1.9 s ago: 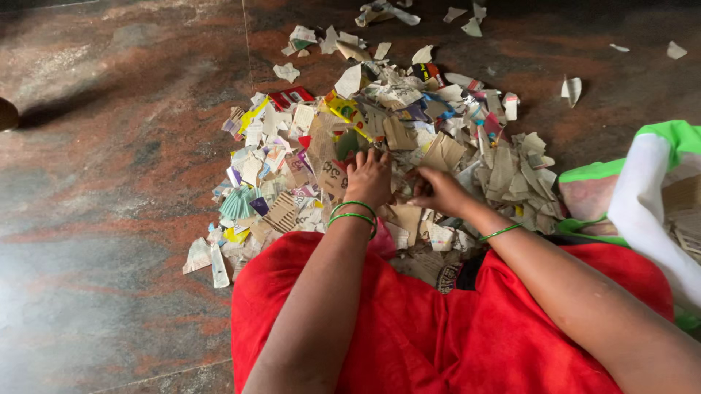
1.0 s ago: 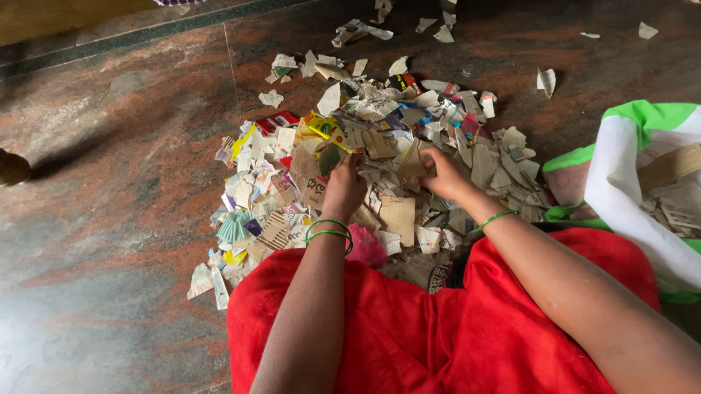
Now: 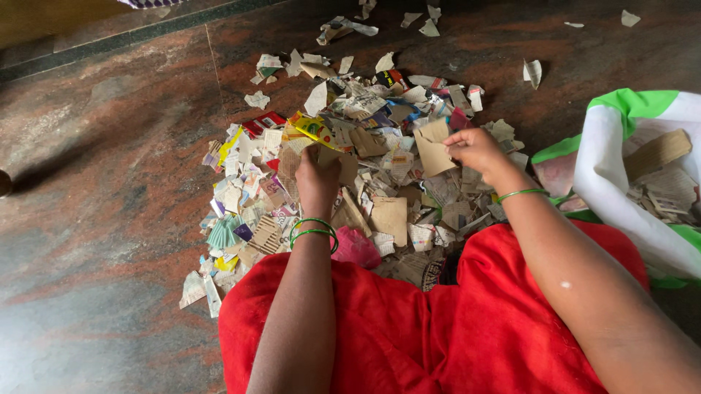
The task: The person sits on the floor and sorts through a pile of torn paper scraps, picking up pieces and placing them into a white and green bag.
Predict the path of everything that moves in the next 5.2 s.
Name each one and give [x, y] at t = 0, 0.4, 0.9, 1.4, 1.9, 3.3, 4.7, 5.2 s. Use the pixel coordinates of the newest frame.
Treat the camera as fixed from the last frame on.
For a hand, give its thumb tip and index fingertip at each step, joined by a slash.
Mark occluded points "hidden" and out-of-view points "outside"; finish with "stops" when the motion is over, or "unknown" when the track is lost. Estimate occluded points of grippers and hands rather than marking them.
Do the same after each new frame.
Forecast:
notched brown cardboard piece: [435, 147] [432, 153] [428, 161] stops
brown corrugated cardboard scrap: [338, 165] [340, 164] [334, 162] [365, 188] [365, 188] [389, 159] [438, 109] [478, 85]
white scrap with yellow print: hidden hidden [423, 141] [403, 159] [415, 131] [398, 154] [434, 129] [468, 109]
red-edged paper scrap: hidden hidden hidden hidden hidden [326, 182] [338, 160] hidden
left hand: [336, 159]/[316, 146] [334, 156]/[320, 143] [323, 157]/[313, 145] [335, 167]/[334, 158] [331, 187]/[317, 162] [310, 179]/[309, 172] [344, 170]/[326, 153] [313, 153]/[295, 155]
right hand: [445, 150]/[443, 144] [407, 171]/[393, 142] [428, 140]/[425, 134] [409, 159]/[410, 158] [430, 129]/[430, 118] [397, 170]/[401, 166] [439, 133]/[438, 125] [477, 111]/[475, 105]

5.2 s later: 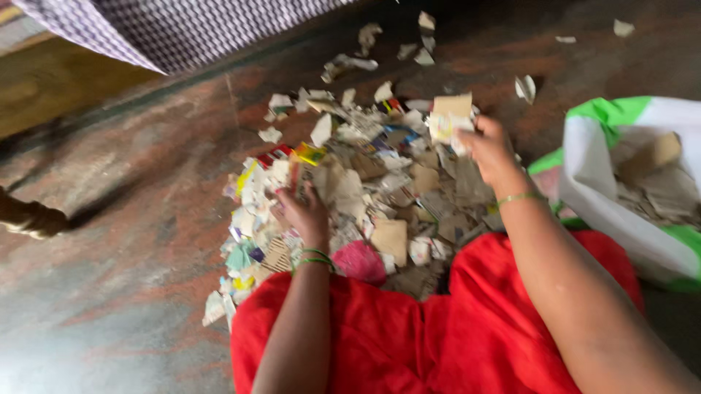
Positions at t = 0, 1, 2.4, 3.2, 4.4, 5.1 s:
pink star-patterned paper: [359, 263] [359, 263] [360, 219] [359, 212] stops
left hand: [308, 183]/[291, 186] [518, 182]/[514, 155] [331, 208]/[317, 197] [339, 206]/[325, 192] [340, 197]/[327, 179] [349, 209]/[334, 192]
right hand: [457, 131]/[455, 125] outside [398, 224]/[387, 198] [445, 245]/[438, 234] [449, 260]/[443, 245] [448, 229]/[436, 214]

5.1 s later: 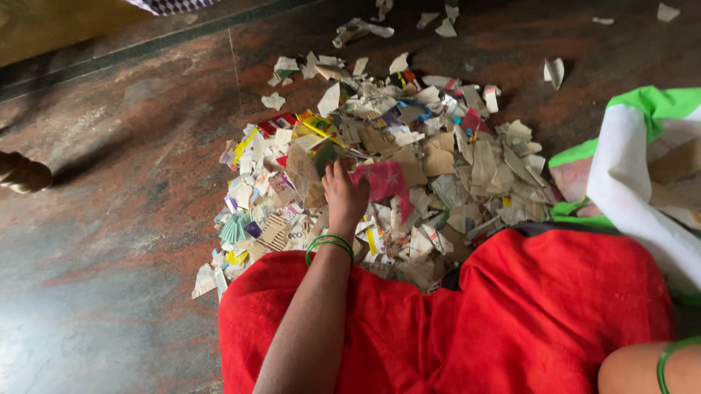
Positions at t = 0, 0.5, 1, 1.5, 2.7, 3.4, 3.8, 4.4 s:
pink star-patterned paper: [384, 183] [384, 183] [384, 183] [390, 180] [436, 141] [426, 150] [430, 146] [426, 155]
square tan cardboard piece: [409, 169] [409, 169] [398, 160] [390, 153] [460, 120] [449, 126] [453, 123] [447, 131]
left hand: [364, 180]/[350, 161] [369, 190]/[346, 160] [367, 181]/[365, 159] [379, 197]/[364, 162] [368, 197]/[350, 166] [352, 197]/[341, 163] [348, 187]/[344, 180] [335, 161]/[325, 151]
right hand: [479, 206]/[465, 189] [419, 150]/[415, 144] [403, 177]/[397, 160] [408, 177]/[412, 141] [463, 134]/[461, 127] [456, 139]/[454, 130] [457, 139]/[456, 129] [454, 144]/[451, 136]

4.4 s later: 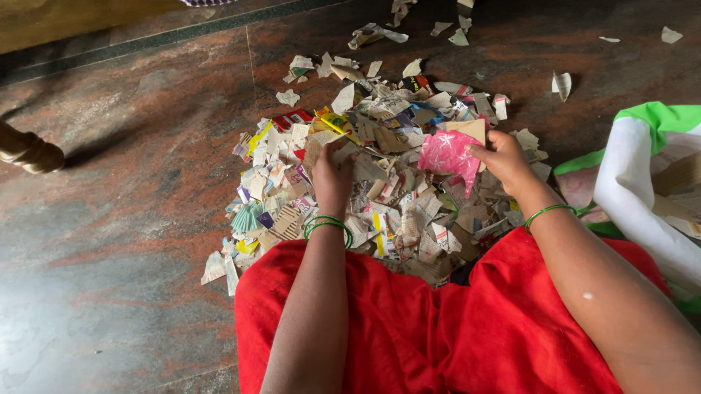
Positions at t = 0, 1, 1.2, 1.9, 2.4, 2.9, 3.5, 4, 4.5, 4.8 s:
pink star-patterned paper: [450, 154] [451, 157] [449, 157] [449, 158] [449, 162] [446, 162] [447, 163] [448, 160] [454, 161] [458, 130]
square tan cardboard piece: [468, 134] [468, 136] [467, 135] [464, 136] [463, 140] [460, 140] [461, 142] [462, 139] [470, 137] [482, 107]
crumpled pale paper scraps: hidden hidden hidden hidden hidden [388, 171] [387, 172] [392, 175] [379, 169] [357, 151]
left hand: [353, 157]/[343, 146] [380, 183]/[385, 160] [378, 187]/[382, 161] [380, 182]/[374, 154] [377, 179]/[368, 150] [382, 175]/[372, 149] [374, 172]/[362, 142] [380, 180]/[369, 144] [364, 164]/[350, 154] [344, 144]/[335, 145]
right hand: [469, 148]/[466, 140] [468, 152]/[466, 143] [468, 152]/[465, 142] [467, 153]/[466, 144] [466, 156]/[464, 148] [465, 156]/[462, 147] [465, 157]/[462, 150] [466, 155]/[464, 146] [471, 154]/[471, 148] [482, 126]/[481, 117]

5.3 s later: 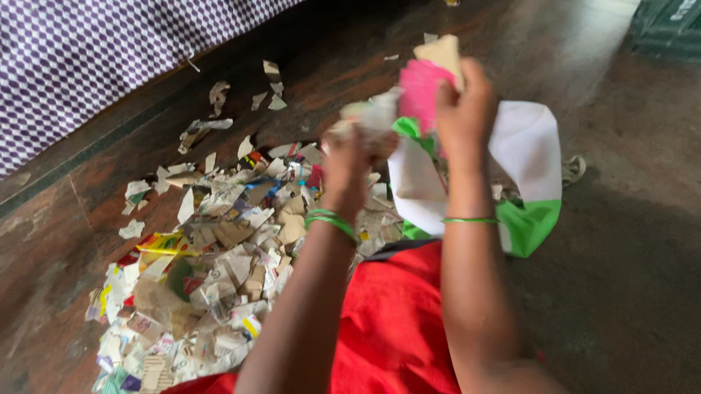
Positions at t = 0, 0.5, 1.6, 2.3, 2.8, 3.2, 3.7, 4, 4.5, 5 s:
pink star-patterned paper: [423, 92] [456, 188] stops
square tan cardboard piece: [441, 59] [470, 206] hidden hidden hidden hidden hidden hidden hidden hidden
white pointed newspaper scrap: hidden hidden hidden [293, 217] [303, 248] [302, 239] [307, 218] [306, 226] [305, 217] [301, 185]
grey newspaper scrap: hidden hidden hidden [257, 258] [243, 258] [188, 246] [259, 261] [264, 261] [243, 247] [192, 238]
left hand: [356, 123]/[361, 120] [327, 179]/[330, 179] [275, 297]/[271, 277] [253, 272]/[249, 263] [230, 263]/[221, 256] [183, 256]/[178, 256] [261, 267]/[251, 249] [249, 267]/[246, 255] [240, 258]/[234, 256] [205, 250]/[198, 247]
right hand: [444, 85]/[450, 76] [362, 138]/[361, 126] [307, 282]/[284, 269] [298, 220]/[305, 213] [304, 252]/[298, 229] [303, 241]/[302, 228] [305, 225]/[305, 214] [305, 235]/[298, 214] [303, 225]/[315, 216] [303, 192]/[303, 183]

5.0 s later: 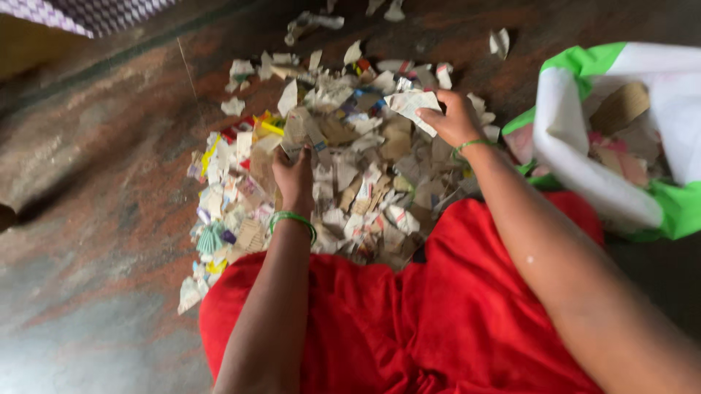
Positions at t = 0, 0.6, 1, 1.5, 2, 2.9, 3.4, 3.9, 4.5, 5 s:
white pointed newspaper scrap: [414, 107] [612, 69] [611, 151] stops
grey newspaper scrap: [301, 131] [570, 95] [578, 122] stops
small scrap with red print: hidden hidden hidden hidden hidden hidden hidden [405, 172] [375, 165] [386, 152]
left hand: [307, 148]/[298, 144] [563, 95]/[541, 79] [436, 112]/[432, 99] [338, 180]/[327, 160] [329, 169]/[329, 159] [356, 175]/[360, 167] [353, 168]/[356, 162] [335, 161]/[332, 156] [362, 170]/[361, 160] [341, 194]/[344, 186]
right hand: [419, 113]/[419, 105] [615, 80]/[651, 54] [476, 83]/[472, 69] [388, 159]/[381, 157] [387, 163]/[380, 159] [375, 166]/[371, 152] [383, 159]/[378, 153] [402, 183]/[395, 164] [378, 167]/[369, 146] [389, 154]/[395, 142]

